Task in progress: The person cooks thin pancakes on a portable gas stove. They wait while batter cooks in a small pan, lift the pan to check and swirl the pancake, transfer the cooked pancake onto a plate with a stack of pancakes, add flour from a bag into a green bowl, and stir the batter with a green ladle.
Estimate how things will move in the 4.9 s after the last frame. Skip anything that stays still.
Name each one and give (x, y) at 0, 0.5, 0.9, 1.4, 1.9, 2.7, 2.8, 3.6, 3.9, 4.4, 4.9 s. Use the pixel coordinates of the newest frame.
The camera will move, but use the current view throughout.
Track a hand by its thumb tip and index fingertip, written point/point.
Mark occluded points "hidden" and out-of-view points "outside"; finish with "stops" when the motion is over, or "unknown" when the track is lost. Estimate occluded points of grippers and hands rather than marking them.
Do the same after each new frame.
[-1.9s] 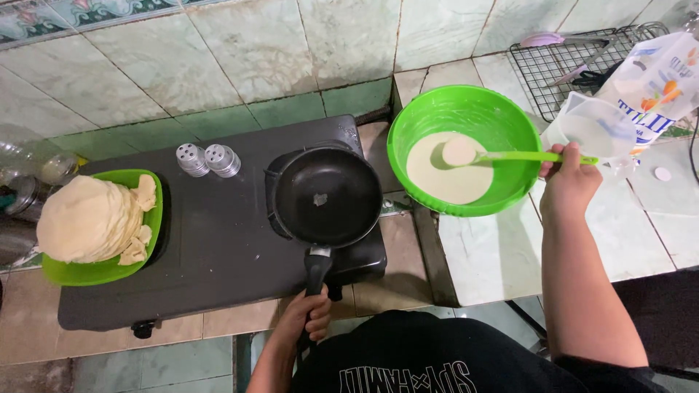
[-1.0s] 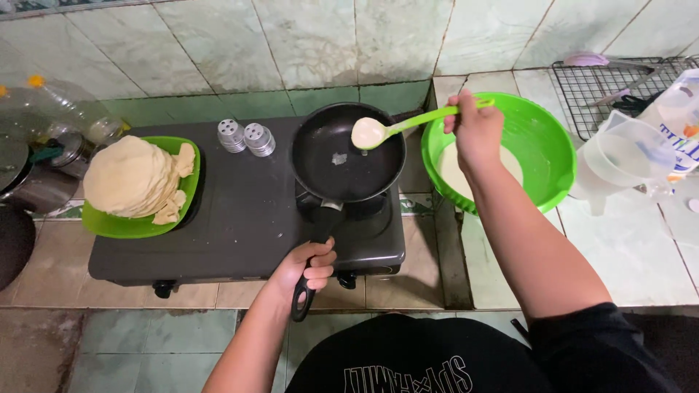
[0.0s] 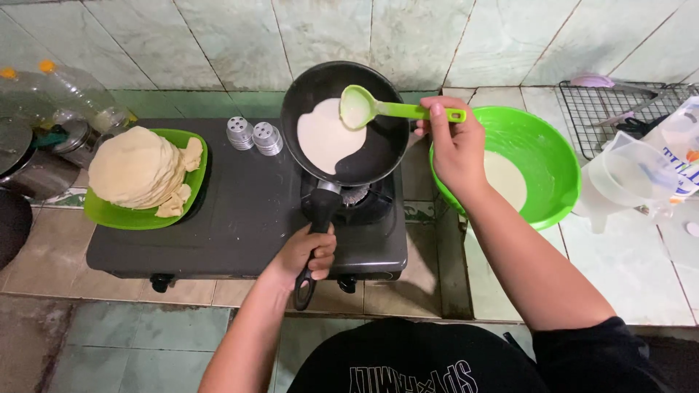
small black frying pan: (345, 126) (340, 145) (348, 156) (347, 138) (338, 118) (336, 130) (334, 138) (336, 150) (342, 144) (328, 124) (273, 61)
green plastic ladle: (395, 110) (403, 129) (411, 129) (412, 107) (414, 97) (410, 126) (406, 133) (416, 122) (431, 96) (513, 80) (555, 126)
left hand: (331, 236)/(327, 236) (324, 227)/(313, 233) (332, 229)/(319, 239) (335, 231)/(334, 232) (335, 233)/(335, 229) (314, 230)/(308, 227) (311, 225)/(304, 225) (317, 228)/(306, 233) (329, 231)/(328, 233) (324, 229)/(324, 227) (301, 218)/(296, 210)
right hand: (436, 108)/(426, 104) (440, 120)/(429, 120) (444, 115)/(436, 118) (467, 97)/(457, 96) (482, 92)/(472, 90) (464, 124)/(454, 121) (459, 130)/(449, 128) (472, 119)/(461, 117) (499, 94)/(489, 92) (599, 91)/(592, 84) (624, 141)/(620, 136)

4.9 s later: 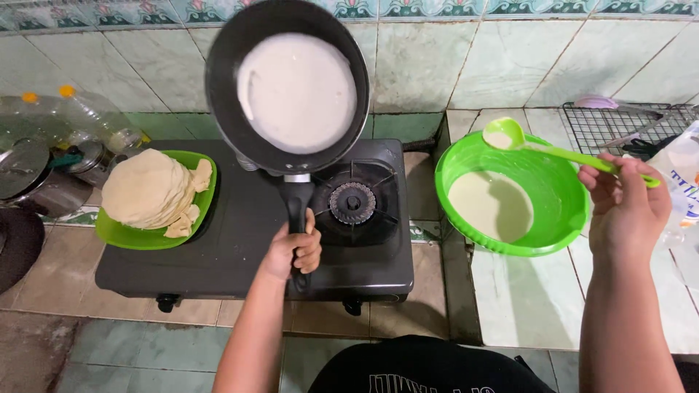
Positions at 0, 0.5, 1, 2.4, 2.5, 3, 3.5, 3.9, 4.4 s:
small black frying pan: (288, 90) (290, 87) (309, 150) (355, 182) (357, 184) (363, 185) (364, 187) (360, 193) (360, 193)
green plastic ladle: (559, 153) (563, 177) (560, 192) (546, 210) (546, 209) (549, 213) (545, 216) stops
left hand: (310, 238)/(306, 231) (298, 232)/(290, 227) (308, 244)/(304, 241) (343, 269)/(343, 267) (343, 271)/(344, 269) (348, 268)/(350, 268) (347, 268)/(350, 270) (310, 266)/(327, 271) (228, 284)/(240, 283)
right hand: (629, 170)/(624, 164) (621, 194)/(613, 189) (614, 204)/(607, 200) (593, 222)/(584, 218) (594, 221)/(584, 217) (594, 224)/(588, 221) (586, 232)/(587, 228) (583, 235)/(589, 231) (603, 255)/(626, 254)

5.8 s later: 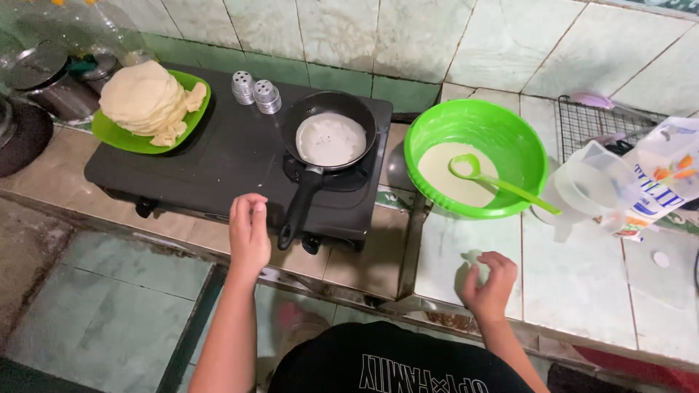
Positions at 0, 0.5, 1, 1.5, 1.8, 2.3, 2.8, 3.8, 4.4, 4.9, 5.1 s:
thin cooked pancake: (135, 93) (135, 93) (135, 93) (135, 93) (135, 93) (175, 106) (171, 104) (175, 96) (160, 82) (180, 94) (182, 94)
left hand: (263, 206)/(263, 202) (285, 213)/(282, 208) (230, 192)/(229, 187) (82, 94)/(65, 85) (81, 75)/(74, 65) (156, 81)/(162, 77) (157, 69)/(160, 72) (160, 67)/(163, 68) (132, 48)/(137, 48) (146, 59)/(153, 66) (144, 75)/(148, 75)
right hand: (475, 267)/(483, 257) (471, 264)/(476, 254) (456, 258)/(461, 249) (345, 125)/(349, 111) (183, 67)/(182, 47) (162, 59)/(167, 54) (167, 62)/(175, 66) (171, 61)/(182, 67) (162, 51)/(171, 58) (195, 64)/(198, 66) (196, 73)/(209, 74)

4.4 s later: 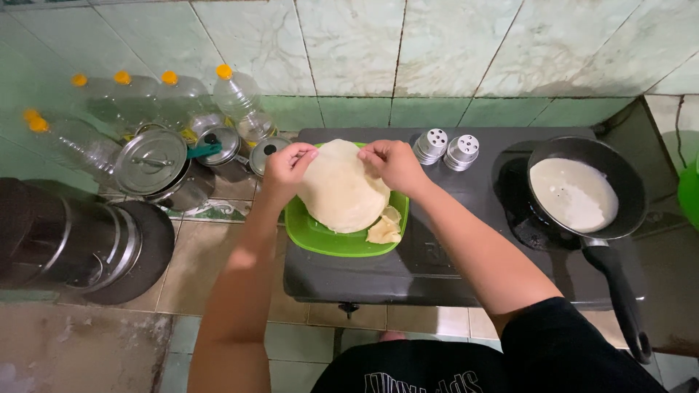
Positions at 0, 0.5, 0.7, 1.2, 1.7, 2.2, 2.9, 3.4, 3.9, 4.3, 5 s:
thin cooked pancake: (343, 186) (346, 185) (345, 183) (341, 179) (338, 177) (341, 175) (343, 158) (348, 152) (333, 161) (343, 185) (344, 185)
left hand: (314, 154)/(315, 151) (306, 153)/(307, 157) (304, 173)/(299, 167) (303, 183)/(299, 168) (303, 189)/(312, 176) (302, 184)/(301, 175) (311, 139)/(314, 137) (315, 129)/(319, 126) (301, 147)/(305, 144) (283, 195)/(285, 178) (347, 229)/(342, 212)
right hand: (360, 155)/(363, 157) (379, 154)/(376, 153) (380, 164)/(385, 159) (375, 178)/(368, 172) (332, 230)/(336, 204) (337, 199)/(340, 193) (361, 149)/(361, 152) (367, 138)/(370, 140) (355, 165)/(356, 159) (332, 237)/(333, 224) (388, 190)/(391, 189)

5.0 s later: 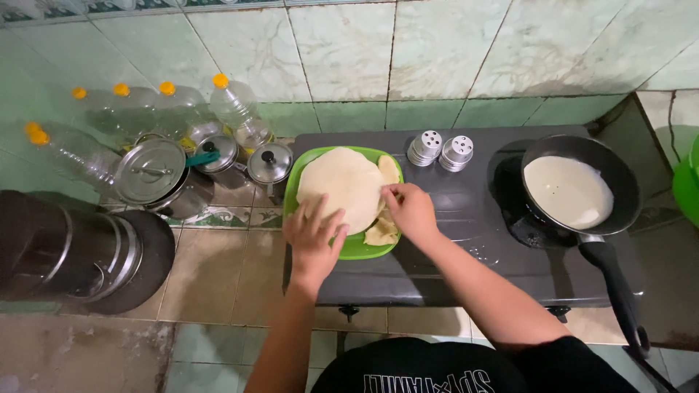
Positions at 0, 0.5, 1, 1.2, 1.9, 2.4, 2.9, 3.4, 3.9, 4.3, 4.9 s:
small black frying pan: (581, 186) (581, 186) (581, 186) (581, 186) (581, 186) (581, 186) (581, 186) (568, 207) (575, 207) (577, 206) (589, 207)
thin cooked pancake: (341, 188) (338, 186) (346, 204) stops
left hand: (345, 230)/(339, 213) (348, 236)/(347, 222) (359, 229)/(349, 203) (371, 231)/(356, 195) (440, 244)/(443, 216) (567, 288)/(568, 270) (607, 294)/(589, 293) (575, 281)/(560, 298) (586, 288)/(581, 293) (576, 282)/(579, 290) (531, 276)/(522, 279)
right hand: (383, 191)/(386, 190) (379, 191)/(383, 186) (392, 214)/(386, 194) (403, 233)/(397, 206) (617, 293)/(632, 271) outside outside outside outside outside outside

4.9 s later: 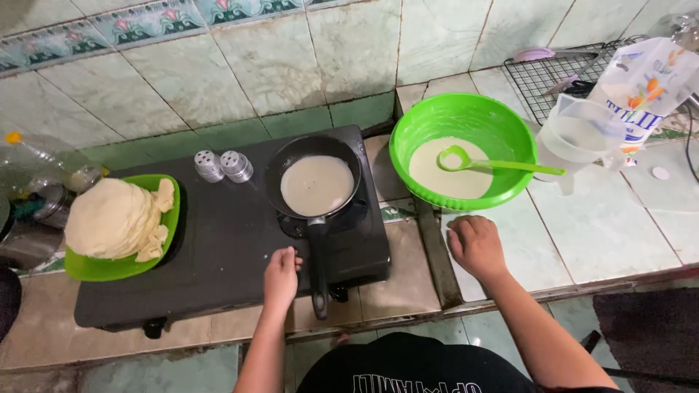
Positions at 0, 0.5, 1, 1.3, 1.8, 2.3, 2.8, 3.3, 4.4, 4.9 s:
left hand: (290, 248)/(297, 254) (272, 246)/(253, 231) (271, 241)/(253, 228) (270, 244)/(254, 234) (268, 245)/(257, 240) (268, 245)/(254, 232) (265, 244)/(250, 234) (263, 244)/(254, 238) (262, 245)/(263, 247) (264, 244)/(264, 247)
right hand: (450, 233)/(453, 228) (454, 234)/(459, 231) (454, 230)/(458, 225) (455, 231)/(462, 222) (456, 232)/(460, 222) (461, 232)/(463, 225) (464, 226)/(472, 214) (466, 224)/(470, 220) stops

